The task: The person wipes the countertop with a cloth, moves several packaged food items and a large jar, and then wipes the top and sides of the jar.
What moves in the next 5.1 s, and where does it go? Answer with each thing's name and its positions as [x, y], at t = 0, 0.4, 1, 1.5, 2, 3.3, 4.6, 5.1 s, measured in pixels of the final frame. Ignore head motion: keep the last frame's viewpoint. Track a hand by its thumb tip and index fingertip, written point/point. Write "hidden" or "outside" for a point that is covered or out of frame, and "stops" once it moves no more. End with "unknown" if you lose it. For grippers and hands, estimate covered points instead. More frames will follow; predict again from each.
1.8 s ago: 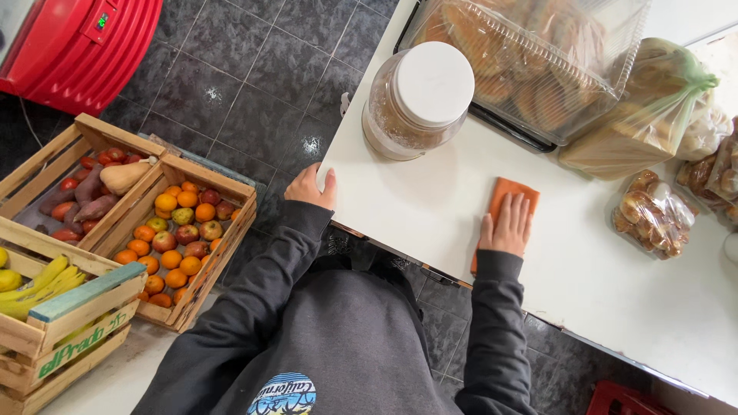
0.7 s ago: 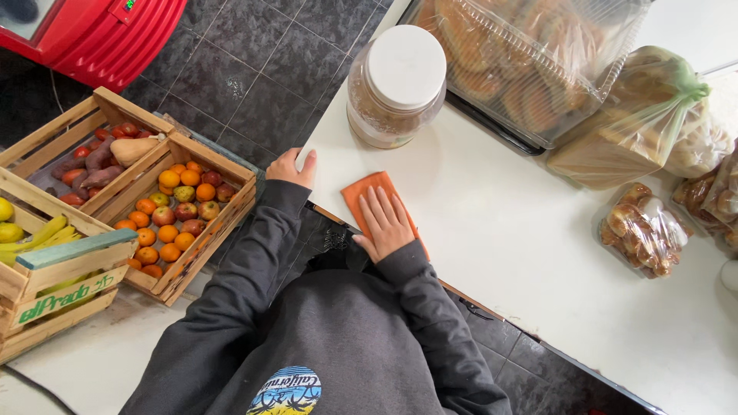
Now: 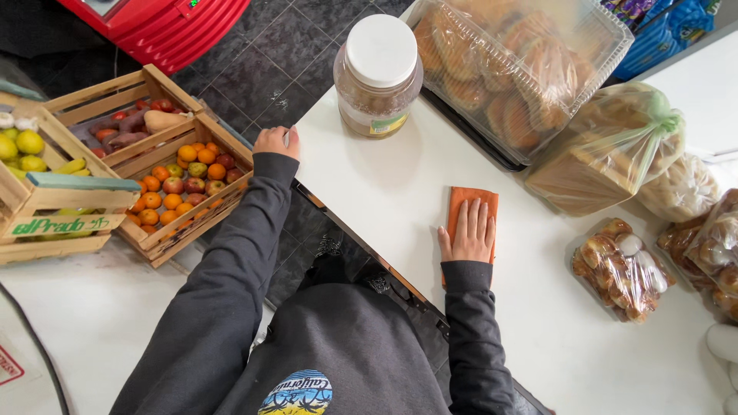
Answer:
orange cleaning cloth: [470, 228] [469, 229] [468, 229] [470, 229] [483, 241] [525, 249] [527, 244] [530, 267]
large clear jar with white lid: [377, 80] [377, 80] [379, 78] [382, 78] [433, 178] [473, 242] [474, 239] [478, 237]
left hand: [295, 131]/[289, 137] [336, 115]/[318, 98] [405, 92]/[367, 14] [399, 93]/[374, 28] [432, 204]/[436, 139] [478, 283]/[516, 222] [477, 268]/[513, 193] [482, 281]/[508, 199]
right hand: [441, 227]/[465, 204] [439, 232]/[462, 206] [439, 228]/[465, 203] [440, 222]/[470, 203] [465, 238]/[487, 222] [537, 280]/[529, 234] [529, 280]/[526, 238] [534, 294]/[548, 251]

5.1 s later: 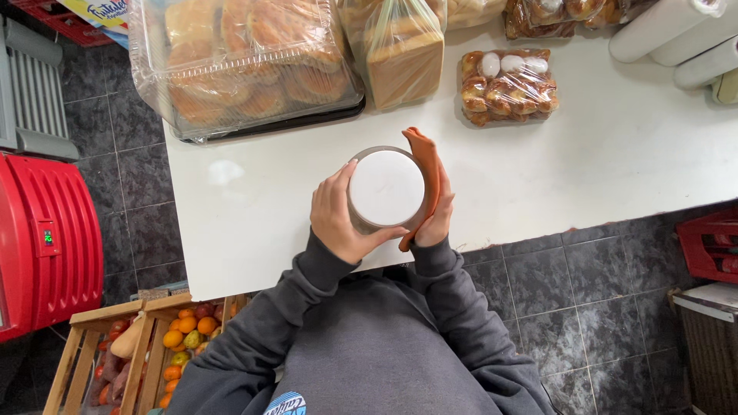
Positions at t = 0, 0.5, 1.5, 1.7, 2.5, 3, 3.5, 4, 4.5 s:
orange cleaning cloth: [429, 182] [427, 194] [385, 173] [380, 194] [425, 178] [425, 165] [424, 166] [424, 177] [410, 194]
large clear jar with white lid: [386, 190] [383, 189] [371, 191] [374, 184] [384, 192] [384, 187] [381, 187] [376, 185] [369, 192]
left hand: [407, 234]/[355, 163] [409, 230]/[347, 161] [396, 241]/[347, 163] [396, 236]/[348, 164] [398, 242]/[347, 164] [395, 233]/[340, 171] [392, 232]/[329, 173] [396, 241]/[334, 180] [377, 245]/[338, 202]
right hand: [449, 199]/[429, 155] [430, 210]/[440, 167] [371, 242]/[366, 186] [345, 260]/[338, 209] [436, 200]/[424, 174] [448, 200]/[427, 167] [442, 202]/[427, 169] [441, 199]/[431, 157] [438, 212]/[424, 152]

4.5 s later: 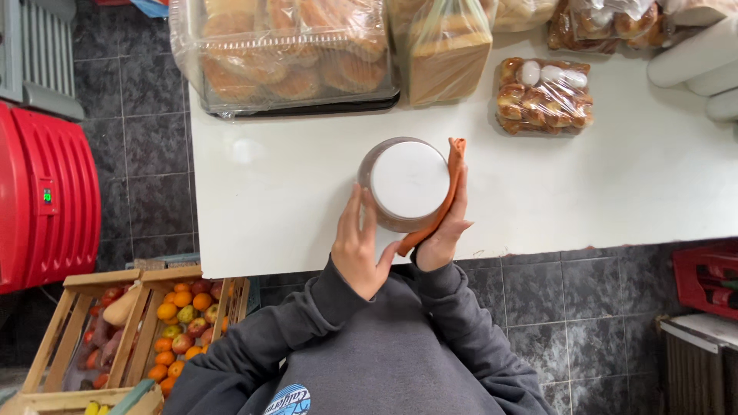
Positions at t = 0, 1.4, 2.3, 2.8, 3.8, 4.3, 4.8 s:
orange cleaning cloth: [450, 193] [450, 155] [456, 173] [469, 182] [447, 193] [454, 174] [448, 187]
large clear jar with white lid: [405, 186] [402, 175] [400, 174] stops
left hand: [402, 240]/[371, 192] [391, 231]/[375, 210] [405, 225]/[348, 176] [419, 235]/[364, 169] [411, 219]/[381, 137] [396, 218]/[383, 135] [411, 221]/[379, 138]
right hand: [479, 214]/[469, 151] [467, 197]/[457, 154] [464, 200]/[458, 164] [471, 204]/[479, 146] [430, 230]/[451, 181] [482, 146]/[435, 120] [472, 177]/[458, 134]

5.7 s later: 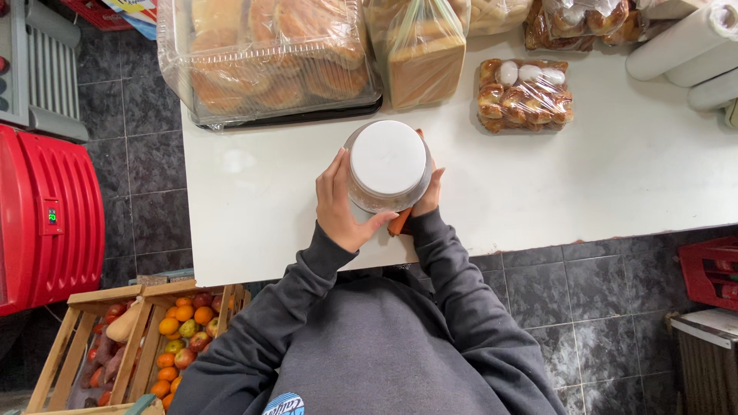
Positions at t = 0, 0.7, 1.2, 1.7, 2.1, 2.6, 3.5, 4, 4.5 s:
orange cleaning cloth: [404, 217] [443, 220] [458, 239] [423, 225] [379, 210] [239, 206] [256, 231] [216, 236] [256, 182]
large clear jar with white lid: [387, 168] [409, 153] [450, 129] stops
left hand: [399, 213]/[347, 154] [422, 199]/[372, 140] [468, 175]/[417, 122] [285, 199]/[269, 184] [194, 233]/[178, 227] [194, 238]/[204, 237] [190, 239]/[205, 242] stops
right hand: [443, 164]/[419, 133] [464, 195]/[451, 184] [477, 216]/[465, 203] [398, 252]/[396, 219] [355, 232]/[355, 198] [217, 231]/[219, 191] [239, 253]/[235, 214] [202, 263]/[203, 219] [233, 205]/[239, 165]

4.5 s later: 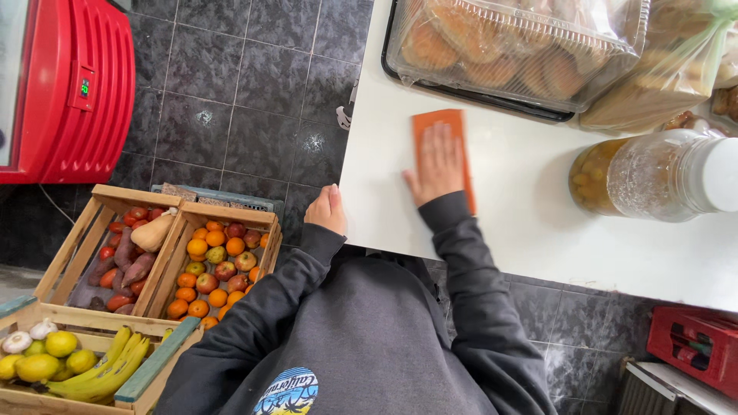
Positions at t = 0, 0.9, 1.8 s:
orange cleaning cloth: [443, 158] [389, 197] [439, 147]
right hand: [404, 172]/[430, 134] [365, 222]/[368, 177] [394, 163]/[407, 122]

